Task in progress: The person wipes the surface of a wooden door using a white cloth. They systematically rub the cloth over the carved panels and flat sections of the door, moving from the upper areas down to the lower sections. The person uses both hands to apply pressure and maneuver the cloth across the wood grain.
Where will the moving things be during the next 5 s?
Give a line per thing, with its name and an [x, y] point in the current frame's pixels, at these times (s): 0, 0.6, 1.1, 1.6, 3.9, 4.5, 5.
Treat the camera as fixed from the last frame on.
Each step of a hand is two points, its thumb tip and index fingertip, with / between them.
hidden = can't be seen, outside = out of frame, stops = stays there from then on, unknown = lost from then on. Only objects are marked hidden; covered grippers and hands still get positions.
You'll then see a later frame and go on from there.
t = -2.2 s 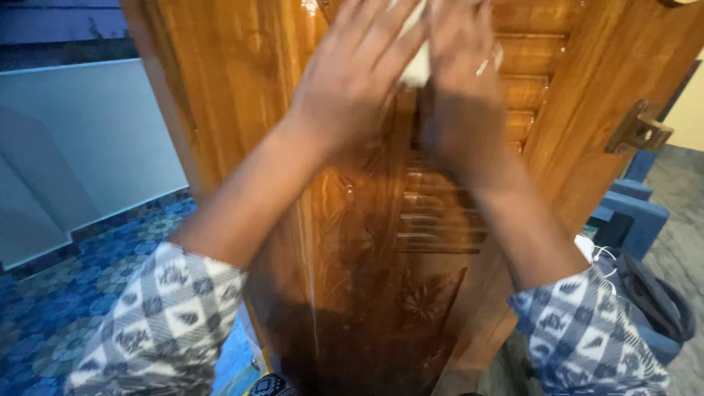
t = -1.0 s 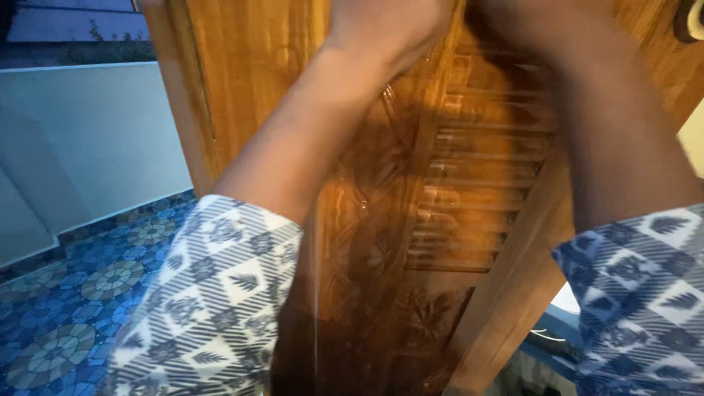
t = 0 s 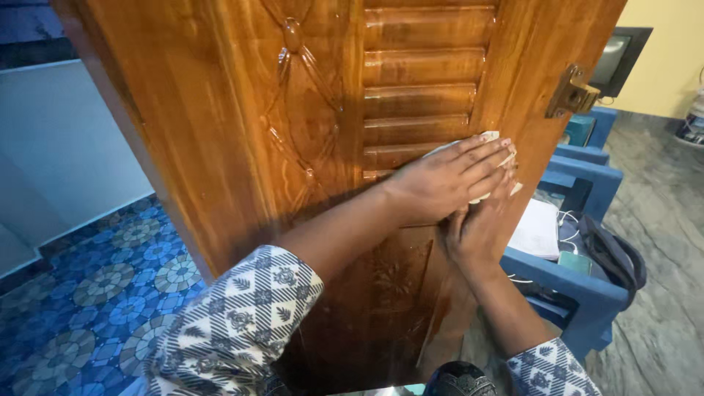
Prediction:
white cloth: [484, 167] [306, 92] [283, 48] [489, 48] [472, 108] [276, 57] [392, 43]
left hand: [473, 188]/[509, 161] [292, 136]/[292, 89] [301, 90]/[282, 31] [472, 69]/[501, 8] [454, 147]/[484, 100] [266, 73]/[255, 8] unknown
right hand: [451, 197]/[500, 164] [289, 148]/[311, 91] [309, 58]/[293, 43] [524, 64]/[510, 13] [466, 152]/[487, 103] [302, 71]/[275, 16] unknown

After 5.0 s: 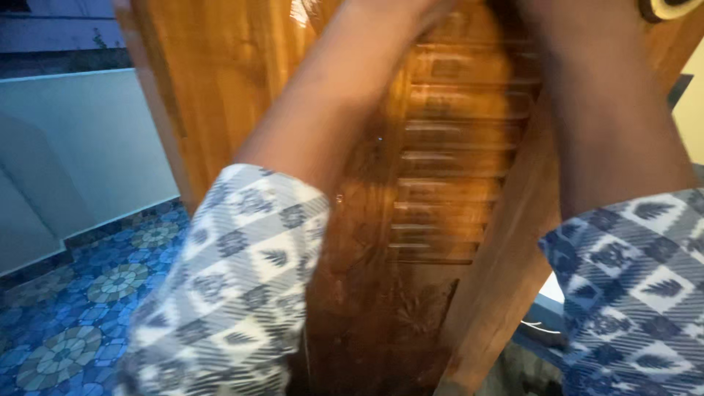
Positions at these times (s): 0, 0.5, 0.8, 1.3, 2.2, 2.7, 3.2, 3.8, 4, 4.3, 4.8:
white cloth: [433, 77] [556, 70] [506, 165] [460, 238] [351, 257] [455, 286] [367, 277] [312, 296] [364, 288] [410, 301] [372, 323]

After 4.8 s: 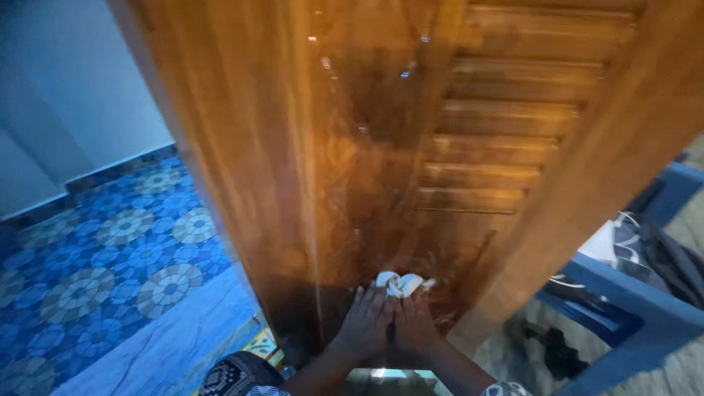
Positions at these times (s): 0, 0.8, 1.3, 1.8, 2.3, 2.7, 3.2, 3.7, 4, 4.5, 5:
white cloth: [398, 285] [325, 290] [418, 231] [469, 276] [419, 291] [358, 259] [424, 199] [611, 206] [502, 199] [331, 210] [524, 203]
left hand: [391, 322]/[391, 293] [336, 317]/[327, 293] [405, 278]/[407, 246] [450, 317]/[459, 287] [404, 330]/[410, 303] [354, 293]/[345, 271] [413, 248]/[419, 216] [580, 253]/[597, 218] [475, 242]/[481, 230] [312, 226]/[306, 200] [480, 282]/[493, 239]
right hand: [390, 319]/[395, 288] [340, 317]/[330, 294] [419, 270]/[420, 243] [450, 307]/[461, 278] [407, 328]/[412, 296] [355, 296]/[352, 266] [418, 243]/[436, 206] [565, 216]/[634, 218] [468, 237]/[502, 195] [315, 254]/[324, 219] [501, 219]/[530, 197]

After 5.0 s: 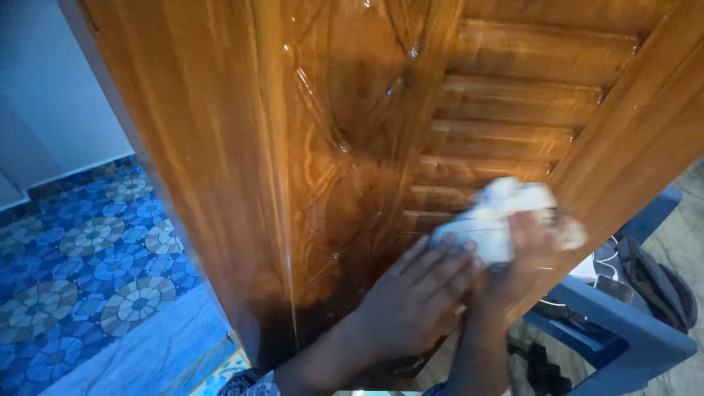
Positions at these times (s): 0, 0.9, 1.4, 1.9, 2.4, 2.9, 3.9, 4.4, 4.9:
white cloth: [504, 222] [313, 199] [516, 140] [590, 181] [283, 149] [523, 52] [301, 38] [439, 50] [554, 60]
left hand: [460, 307]/[472, 262] [315, 265]/[280, 198] [365, 253]/[317, 185] [392, 258]/[330, 185] [310, 289]/[249, 210] [373, 287]/[339, 211] [277, 272]/[270, 215] [250, 275]/[259, 235] [298, 281]/[302, 245]
right hand: [481, 238]/[510, 216] [298, 231]/[301, 203] [501, 154]/[528, 102] [542, 158]/[612, 124] [252, 191]/[233, 131] [553, 28]/outside [234, 72]/outside unknown

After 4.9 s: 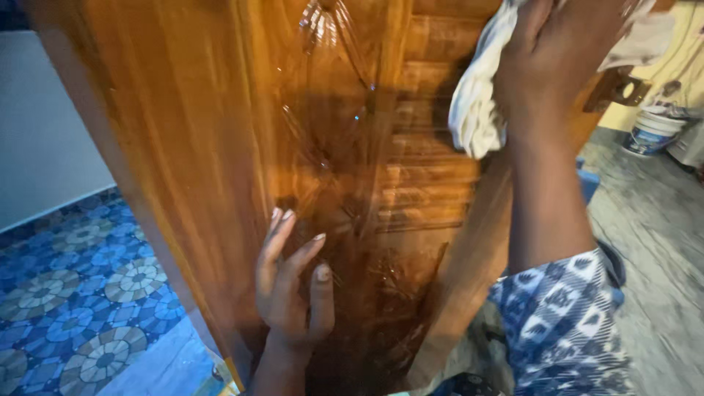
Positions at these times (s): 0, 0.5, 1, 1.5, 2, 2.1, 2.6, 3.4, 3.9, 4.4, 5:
white cloth: [489, 82] [493, 240] [443, 222] [391, 227] [433, 210] [425, 213] [431, 263] [412, 273] [416, 263] [480, 214] [384, 217]
left hand: [320, 263]/[318, 236] [401, 253]/[400, 231] [428, 256]/[424, 229] [419, 278]/[427, 238] [420, 258]/[429, 230] [415, 265]/[420, 237] [417, 269]/[424, 236] [388, 309]/[392, 284] [392, 292]/[392, 267] [436, 266]/[457, 242] [363, 258]/[360, 239]
right hand: [539, 10]/outside [476, 232]/[514, 198] [390, 248]/[413, 215] [399, 291]/[400, 250] [421, 246]/[435, 207] [425, 256]/[426, 212] [446, 265]/[448, 237] [397, 300]/[415, 277] [400, 283]/[415, 261] [465, 235]/[489, 208] [361, 247]/[376, 217]

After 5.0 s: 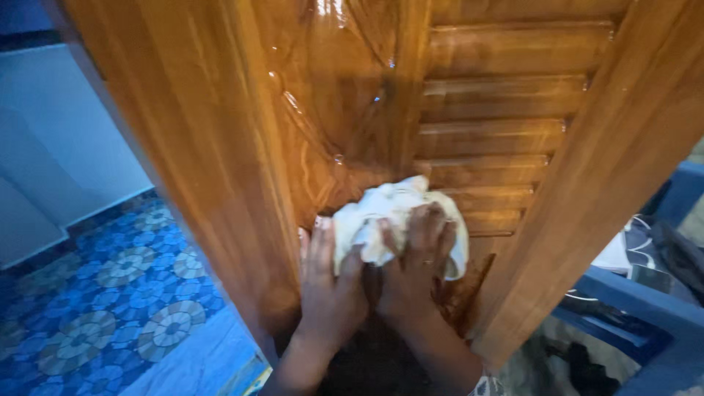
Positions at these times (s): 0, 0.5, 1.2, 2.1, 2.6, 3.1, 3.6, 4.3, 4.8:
white cloth: [394, 220] [394, 212] [523, 206] [347, 178] [493, 193] [438, 219] [321, 242] [464, 245] [413, 273]
left hand: [369, 265]/[361, 245] [376, 270]/[377, 238] [482, 276]/[496, 238] [333, 262]/[321, 217] [471, 265]/[478, 222] [411, 288]/[413, 242] [314, 321]/[300, 286] [457, 313]/[451, 264] [407, 347]/[401, 289]
right hand: [368, 252]/[385, 220] [381, 252]/[396, 221] [499, 240]/[521, 203] [328, 227]/[323, 183] [479, 227]/[502, 190] [425, 247]/[441, 214] [310, 293]/[304, 255] [466, 294]/[470, 248] [419, 318]/[419, 288]

